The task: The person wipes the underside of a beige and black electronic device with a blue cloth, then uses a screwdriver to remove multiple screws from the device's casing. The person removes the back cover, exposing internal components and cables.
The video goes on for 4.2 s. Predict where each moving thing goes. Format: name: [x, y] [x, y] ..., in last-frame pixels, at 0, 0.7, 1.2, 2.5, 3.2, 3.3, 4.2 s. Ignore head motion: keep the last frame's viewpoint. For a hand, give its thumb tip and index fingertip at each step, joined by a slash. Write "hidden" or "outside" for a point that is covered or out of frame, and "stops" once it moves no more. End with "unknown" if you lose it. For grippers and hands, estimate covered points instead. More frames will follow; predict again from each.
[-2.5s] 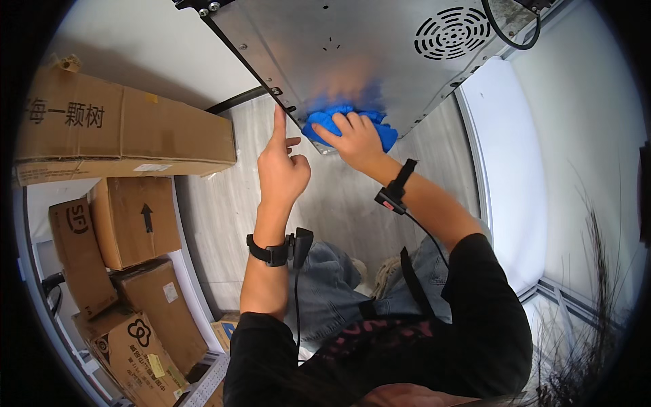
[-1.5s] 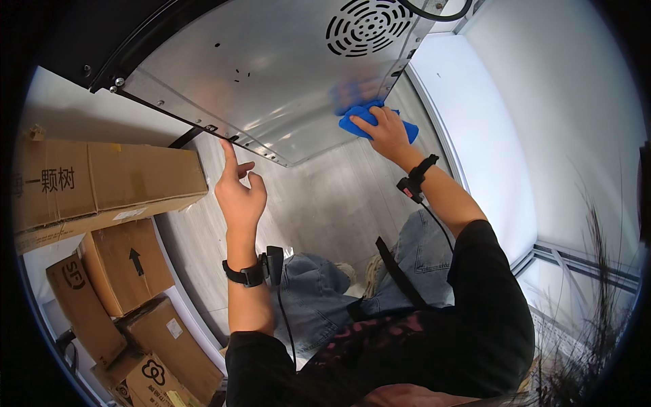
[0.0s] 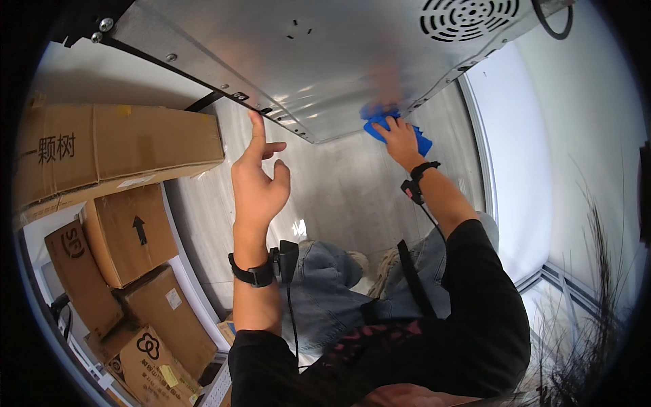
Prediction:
folded bright blue cloth: [397, 133] [341, 111] [427, 40] [578, 30] hidden hidden hidden
left hand: [275, 162]/[254, 107] [273, 158]/[256, 109] [275, 144]/[260, 108] [159, 76]/[119, 51] [186, 26]/outside [176, 52]/outside unknown
right hand: [391, 136]/[374, 124] [338, 123]/[315, 105] [391, 39]/outside unknown

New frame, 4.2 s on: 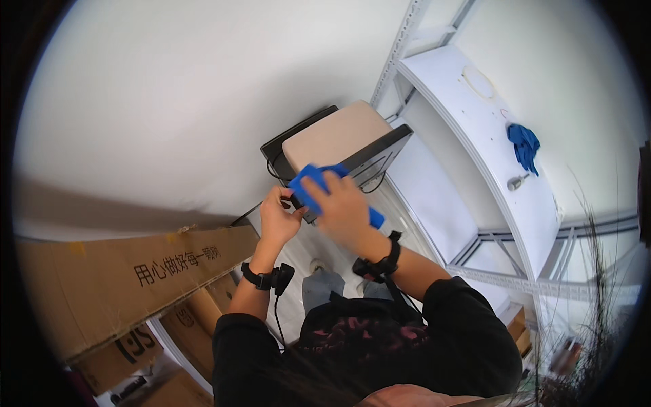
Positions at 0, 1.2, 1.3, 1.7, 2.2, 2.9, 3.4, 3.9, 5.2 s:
folded bright blue cloth: [332, 193] [464, 200] [486, 210] [524, 230] [532, 214] stops
gray-handled screwdriver: [520, 181] [520, 181] [520, 181] [520, 181] [515, 179] [513, 191] [460, 224] [406, 213] [385, 204]
left hand: [305, 207]/[291, 196] [294, 199]/[276, 178] [302, 184]/[285, 168] [488, 183]/[490, 178] [506, 188]/[506, 178] [509, 202]/[508, 197] [453, 216]/[452, 213] [386, 194]/[392, 200] [362, 176]/[369, 180]
right hand: [325, 208]/[309, 182] [464, 189]/[479, 170] [487, 201]/[503, 183] [526, 224]/[537, 215] [535, 208]/[544, 209] [522, 210]/[522, 203] [471, 236]/[459, 226] [424, 230]/[413, 219] [403, 222]/[392, 214]

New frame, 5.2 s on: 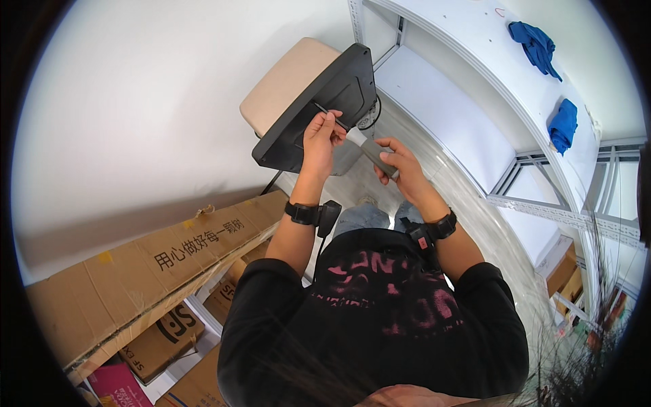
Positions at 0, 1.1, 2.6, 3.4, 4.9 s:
left hand: [329, 113]/[340, 115] [306, 110]/[297, 93] stops
right hand: [384, 152]/[373, 146] [378, 155]/[372, 143] [370, 158]/[369, 145] [363, 161]/[365, 149] [375, 165]/[383, 148]

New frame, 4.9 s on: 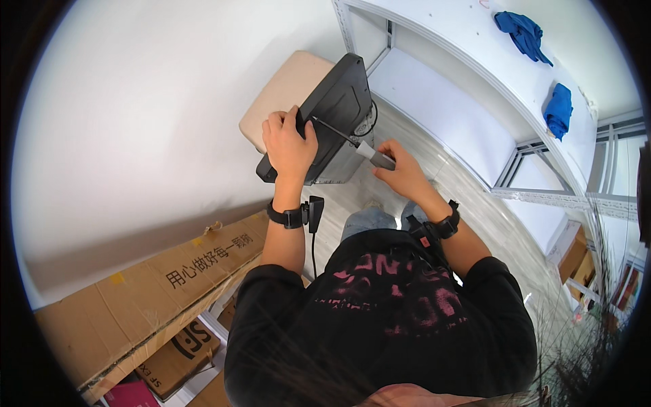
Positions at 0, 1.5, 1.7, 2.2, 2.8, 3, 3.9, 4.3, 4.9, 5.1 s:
gray-handled screwdriver: [364, 149] [519, 97] [520, 95] [521, 90] [415, 86] [404, 98] [392, 100] stops
left hand: [307, 124]/[296, 109] [493, 63]/[494, 61] [495, 65]/[495, 63] [496, 64]/[496, 56] [346, 76]/[338, 53] [341, 75]/[336, 56] [347, 73]/[339, 58] stops
right hand: [376, 170]/[382, 153] [521, 112]/[523, 106] [521, 109]/[523, 105] [522, 104]/[523, 99] [430, 102]/[424, 94] [420, 113]/[414, 106] [407, 114]/[402, 114] stops

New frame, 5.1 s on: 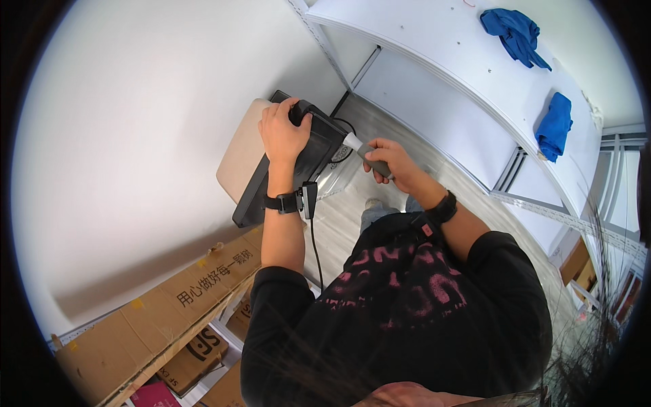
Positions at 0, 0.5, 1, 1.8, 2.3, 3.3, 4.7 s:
left hand: [307, 116]/[297, 103] [306, 115]/[296, 102] [308, 115]/[298, 102] [308, 115]/[297, 102] [308, 114]/[297, 101] [308, 115]/[297, 102] [312, 116]/[311, 110]
right hand: [369, 153]/[365, 154] [363, 158]/[365, 151] [357, 162]/[362, 152] [368, 152]/[366, 137] [363, 156]/[364, 142] [364, 161]/[363, 141] [377, 150]/[371, 142]

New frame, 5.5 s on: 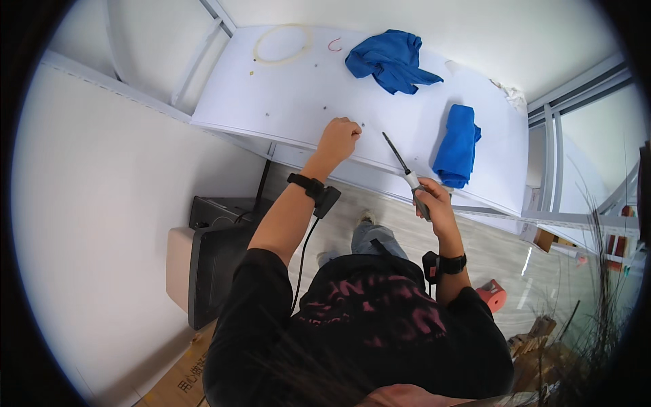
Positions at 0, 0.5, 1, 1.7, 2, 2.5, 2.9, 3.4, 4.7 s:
gray-handled screwdriver: [412, 179] [377, 166] [272, 268] [236, 327] [235, 326] [232, 330] stops
small metal screw: [357, 133] [372, 131] stops
left hand: [357, 134]/[358, 133] [326, 160]/[325, 152] [231, 273]/[238, 264] [204, 314]/[209, 307] [205, 311]/[211, 306] [205, 312]/[192, 308] stops
right hand: [418, 191]/[414, 181] [385, 179]/[378, 167] [288, 273]/[278, 263] [246, 337]/[244, 327] [243, 337]/[242, 329] [242, 336]/[241, 329] [242, 339]/[243, 330] [244, 341]/[244, 331] [246, 341]/[238, 331]

